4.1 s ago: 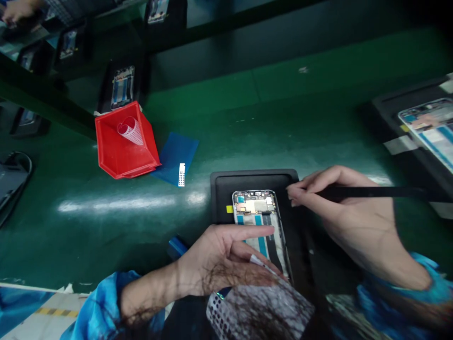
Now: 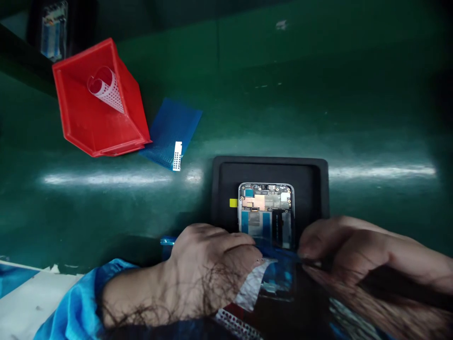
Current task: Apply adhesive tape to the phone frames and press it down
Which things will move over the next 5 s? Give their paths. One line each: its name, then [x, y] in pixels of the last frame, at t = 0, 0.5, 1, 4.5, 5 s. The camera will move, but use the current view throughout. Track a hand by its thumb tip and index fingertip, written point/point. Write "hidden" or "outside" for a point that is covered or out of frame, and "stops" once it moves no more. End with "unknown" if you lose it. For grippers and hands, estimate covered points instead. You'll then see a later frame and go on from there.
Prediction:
black tweezers: [375, 280] [371, 288] [374, 278] [389, 277] [387, 314]
left hand: [260, 257]/[253, 268] [256, 258]/[247, 272] [249, 255]/[246, 269] unknown
right hand: [296, 291]/[336, 288] [320, 278]/[382, 282] [292, 257]/[350, 294] [327, 239]/[323, 203] [336, 298]/[334, 308]

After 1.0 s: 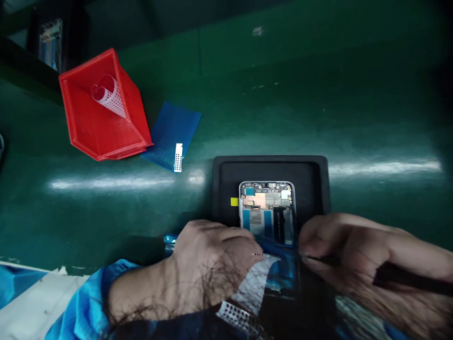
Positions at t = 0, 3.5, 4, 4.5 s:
black tweezers: [375, 272] [393, 273] [387, 306] [393, 294]
right hand: [294, 254]/[353, 289] [330, 236]/[324, 199] [336, 291]/[336, 302] [329, 270]/[348, 296]

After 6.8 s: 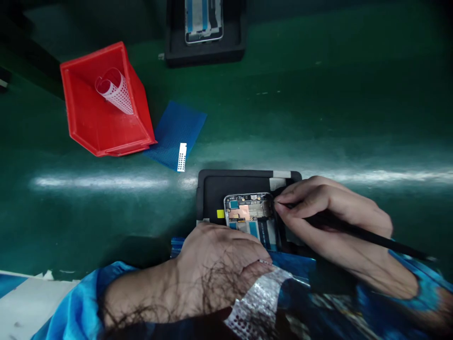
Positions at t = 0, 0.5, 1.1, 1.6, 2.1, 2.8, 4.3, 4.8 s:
black tweezers: [348, 229] [402, 277] [371, 266] [375, 279] [370, 223] [363, 231] [292, 64] [392, 136]
white sticker sheet with blue tape film: [259, 297] [253, 295] [253, 293] [254, 292] [254, 292] [255, 291] [245, 267] [236, 263]
black tray with taped corners and phone frame: [249, 229] [249, 229] [249, 229] [249, 229] [249, 229] [249, 229] outside outside
left hand: [268, 267]/[264, 274] [260, 252]/[257, 267] [256, 251]/[254, 267] [265, 251]/[259, 263] [266, 250]/[256, 267] [264, 251]/[256, 264] [262, 250]/[251, 242] [249, 239]/[246, 242]
right hand: [276, 203]/[295, 225] [318, 271]/[368, 276] [292, 250]/[323, 273] [312, 257]/[347, 295] [291, 212]/[329, 234] [290, 216]/[325, 242] [271, 54]/[280, 38] [366, 108]/[376, 94]

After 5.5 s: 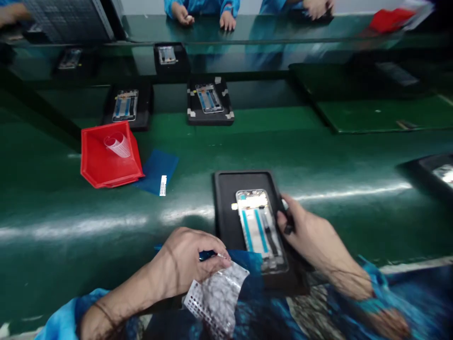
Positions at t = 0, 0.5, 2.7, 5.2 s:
black tweezers: [287, 219] [302, 224] [280, 221] hidden
black tray with phone frame: [258, 231] [226, 249] stops
left hand: [231, 263]/[227, 271] [224, 261]/[223, 275] [221, 259]/[223, 278] [225, 250]/[224, 266]
right hand: [274, 211]/[273, 197] [299, 214]/[272, 220] [249, 225]/[271, 234] unknown

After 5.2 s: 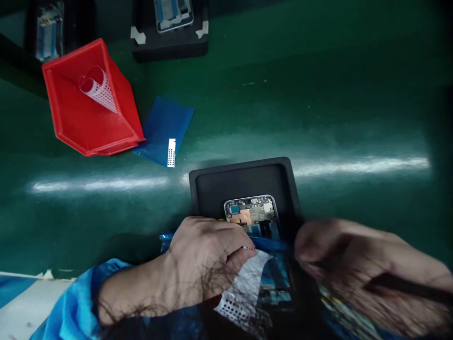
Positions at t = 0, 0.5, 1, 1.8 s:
black tweezers: hidden [354, 205] [354, 210] [351, 231]

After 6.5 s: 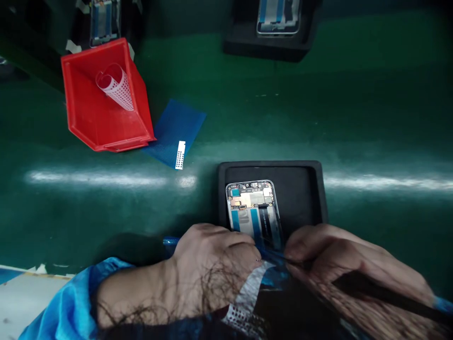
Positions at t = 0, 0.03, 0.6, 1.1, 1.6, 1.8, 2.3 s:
black tweezers: [357, 283] [357, 284] [360, 288] [367, 230] [365, 223] stops
right hand: [302, 269]/[314, 289] [303, 269]/[316, 289] [296, 272]/[327, 299] [293, 216]/[333, 238] [291, 206]/[321, 228] [288, 206]/[316, 225] [288, 205]/[314, 223]

